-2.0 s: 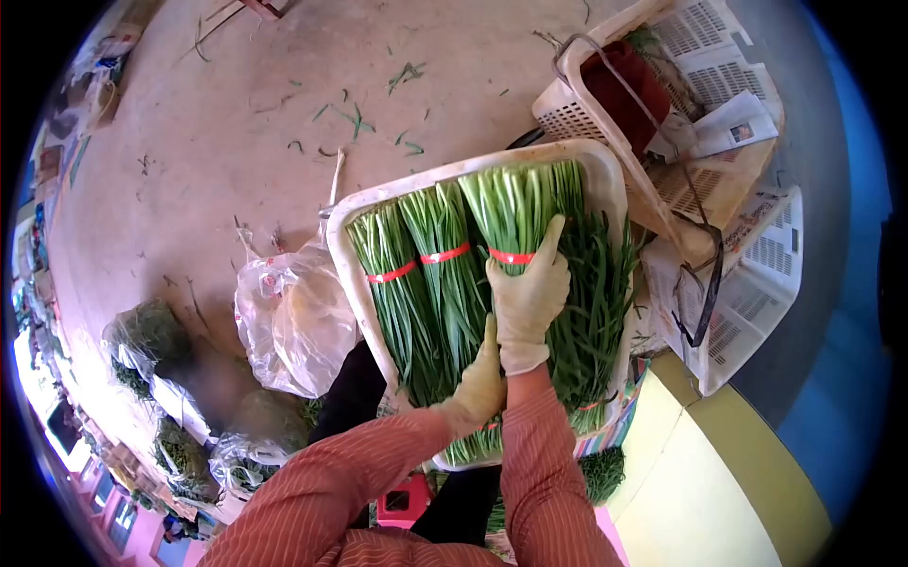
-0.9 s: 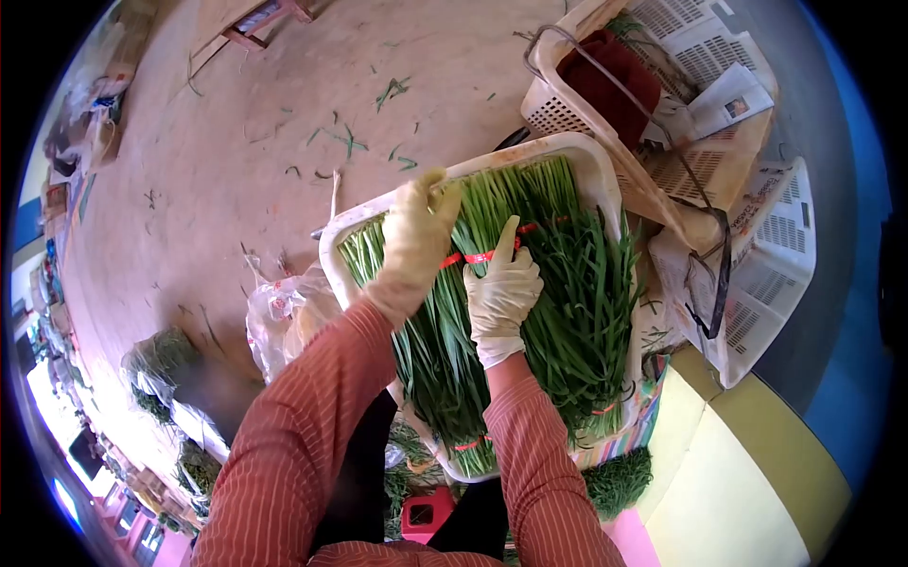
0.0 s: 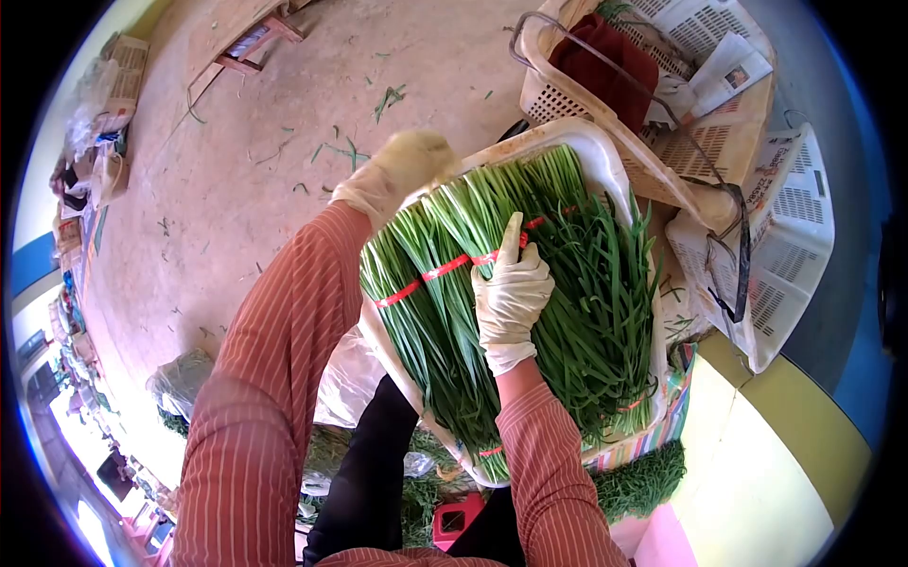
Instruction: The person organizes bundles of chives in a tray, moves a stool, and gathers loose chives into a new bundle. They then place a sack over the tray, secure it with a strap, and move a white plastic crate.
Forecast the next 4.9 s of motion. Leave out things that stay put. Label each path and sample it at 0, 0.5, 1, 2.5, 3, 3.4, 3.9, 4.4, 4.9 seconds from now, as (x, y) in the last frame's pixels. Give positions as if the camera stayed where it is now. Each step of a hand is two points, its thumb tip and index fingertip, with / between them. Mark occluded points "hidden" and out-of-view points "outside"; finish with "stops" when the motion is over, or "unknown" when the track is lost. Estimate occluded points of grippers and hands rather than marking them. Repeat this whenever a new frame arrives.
chive bundle with red band: (506, 286) (512, 279) (514, 288) (508, 287) (507, 286) (499, 284) (490, 300) (515, 338) (517, 346)
left hand: (454, 178)/(448, 172) (470, 159)/(464, 156) (454, 188)/(448, 179) (455, 188)/(445, 176) (475, 201)/(460, 178) (467, 204)/(444, 167) (485, 272)/(454, 207) (503, 303)/(501, 221) (523, 313)/(500, 219)
right hand: (473, 271)/(523, 214) (471, 273)/(522, 215) (474, 275)/(525, 219) (476, 274)/(520, 217) (473, 274)/(522, 215) (466, 256)/(520, 192) (470, 307)/(539, 226) (508, 266)/(497, 222) (532, 266)/(515, 245)

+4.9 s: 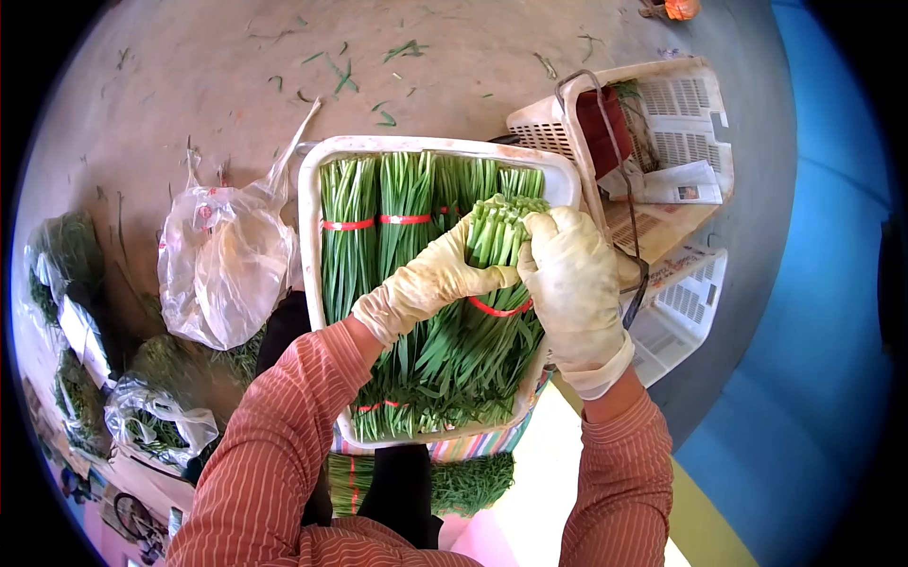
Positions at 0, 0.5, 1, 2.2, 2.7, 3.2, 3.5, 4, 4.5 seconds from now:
left hand: (520, 278)/(514, 205) (511, 278)/(511, 206) (513, 288)/(508, 206) (526, 297)/(514, 212) (514, 291)/(506, 206) (525, 299)/(509, 214) (522, 297)/(507, 211) (520, 290)/(504, 208) (530, 298)/(515, 206)
right hand: (536, 248)/(535, 229) (570, 212)/(561, 211) (531, 248)/(538, 242) (537, 262)/(540, 253) (599, 233)/(594, 237) (537, 257)/(542, 249) (535, 257)/(537, 256) (601, 255)/(590, 257) (542, 266)/(556, 249)

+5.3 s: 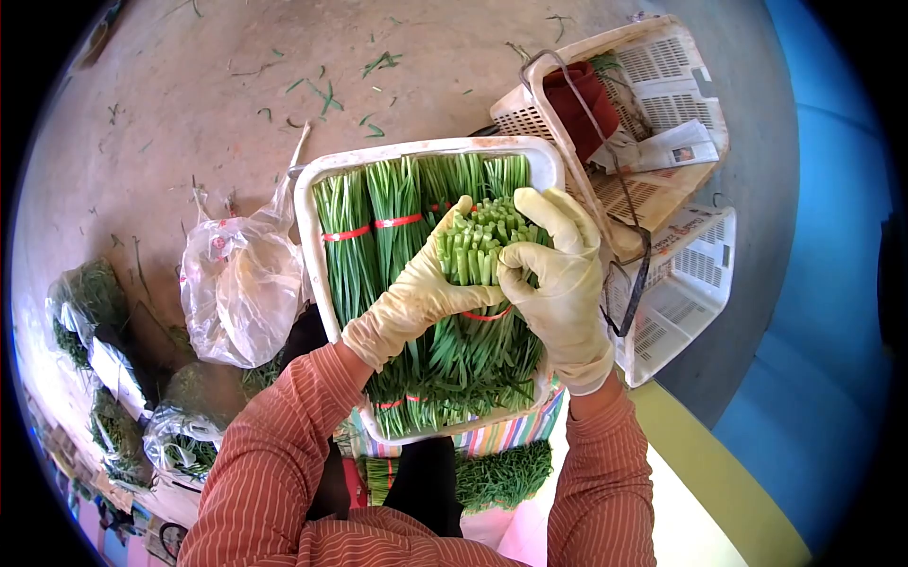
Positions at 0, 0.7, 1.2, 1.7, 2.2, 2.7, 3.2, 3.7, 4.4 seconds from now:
chive bundle with red band: (484, 308) (489, 310) (487, 298) (488, 296) (488, 289) (479, 274) (478, 263) (451, 253) (456, 249)
left hand: (502, 297)/(472, 197) (504, 292)/(487, 200) (503, 282)/(482, 198) (506, 276)/(491, 198) (511, 270)/(497, 194) (505, 209)/(441, 150) (399, 130)/(396, 136) (457, 346)/(436, 339) (451, 348)/(435, 342)
right hand: (511, 262)/(516, 257) (509, 261)/(519, 258) (691, 193)/(691, 193) (520, 251)/(521, 233) (632, 207)/(627, 200) (451, 263)/(521, 218) (460, 239)/(525, 209) (427, 227)/(485, 190) (429, 234)/(485, 196)

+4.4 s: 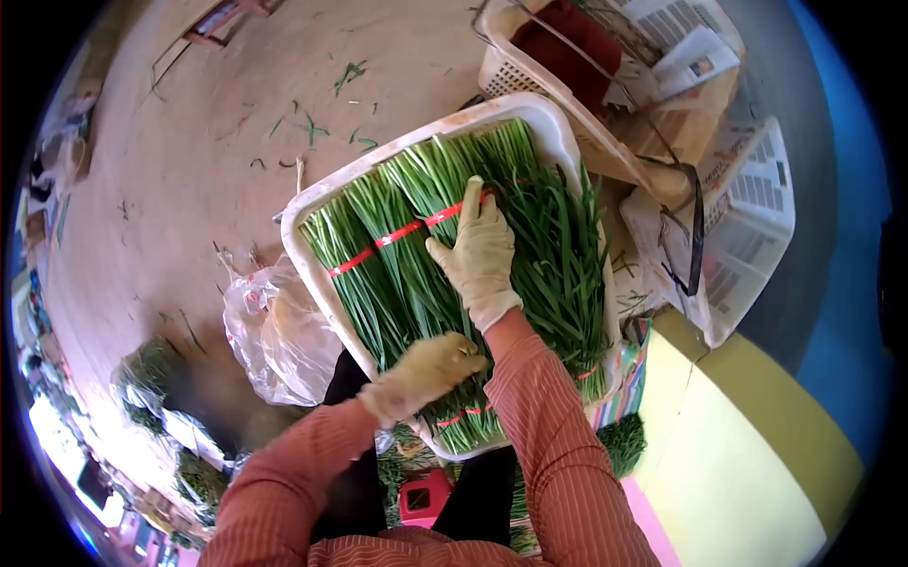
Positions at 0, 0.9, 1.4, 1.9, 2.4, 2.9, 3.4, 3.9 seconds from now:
single chive leaf: hidden hidden hidden hidden (462, 149) (424, 93) (387, 43) (387, 43)
left hand: (483, 363)/(469, 357) (418, 177)/(407, 170) (505, 316)/(487, 318) (506, 316)/(491, 320) (522, 319)/(494, 320) (521, 321)/(493, 322) (495, 314)/(481, 313) (454, 288)/(446, 279)
right hand: (432, 240)/(480, 179) (456, 289)/(502, 239) (430, 216)/(431, 209) (398, 202)/(407, 203) (318, 130)/(333, 132) (396, 70)/(414, 30) (411, 201)/(460, 148) (490, 298)/(519, 251)

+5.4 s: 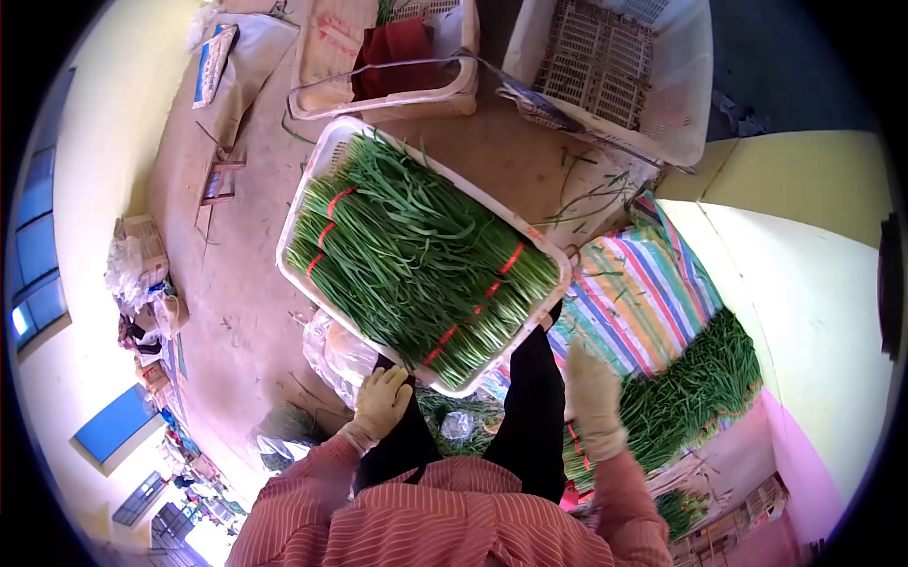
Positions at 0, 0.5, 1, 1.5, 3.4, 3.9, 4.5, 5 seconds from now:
left hand: (409, 388)/(406, 370) (462, 391)/(463, 376) (467, 425)/(465, 410) (634, 447)/(628, 427) unknown
right hand: (568, 359)/(574, 348) (693, 557)/(728, 520) outside (612, 518)/(619, 509) (622, 489)/(615, 484) (584, 478)/(580, 475) (605, 482)/(615, 498) (602, 484)/(609, 491)

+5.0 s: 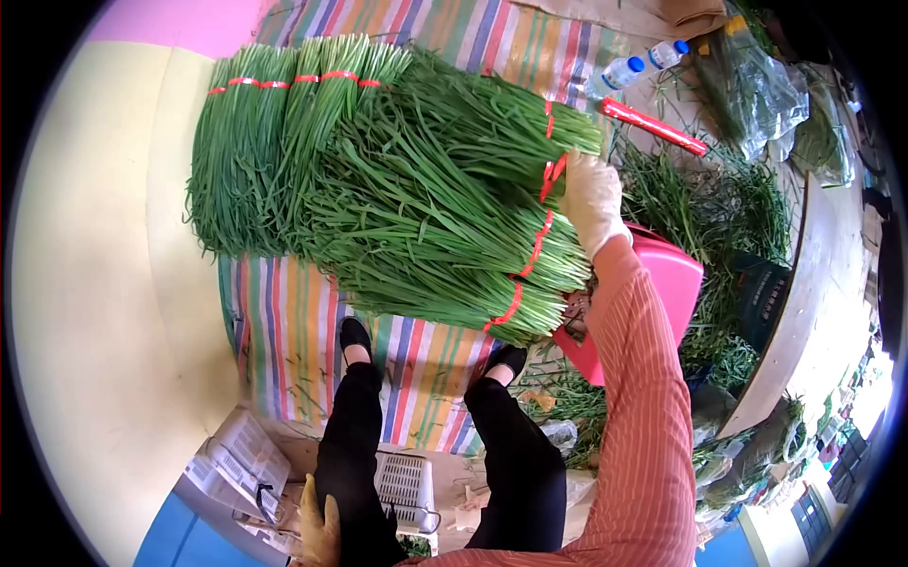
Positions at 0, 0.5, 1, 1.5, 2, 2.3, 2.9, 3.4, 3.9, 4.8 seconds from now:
chive bundle with red band: (490, 159) (515, 277) (524, 201) (552, 192) (275, 183) (223, 232) (283, 383) (291, 472) (308, 502) (370, 550)
left hand: (332, 500)/(312, 477) (433, 409)/(477, 394) unknown
right hand: (563, 197)/(578, 159) (585, 556)/(537, 502) outside unknown

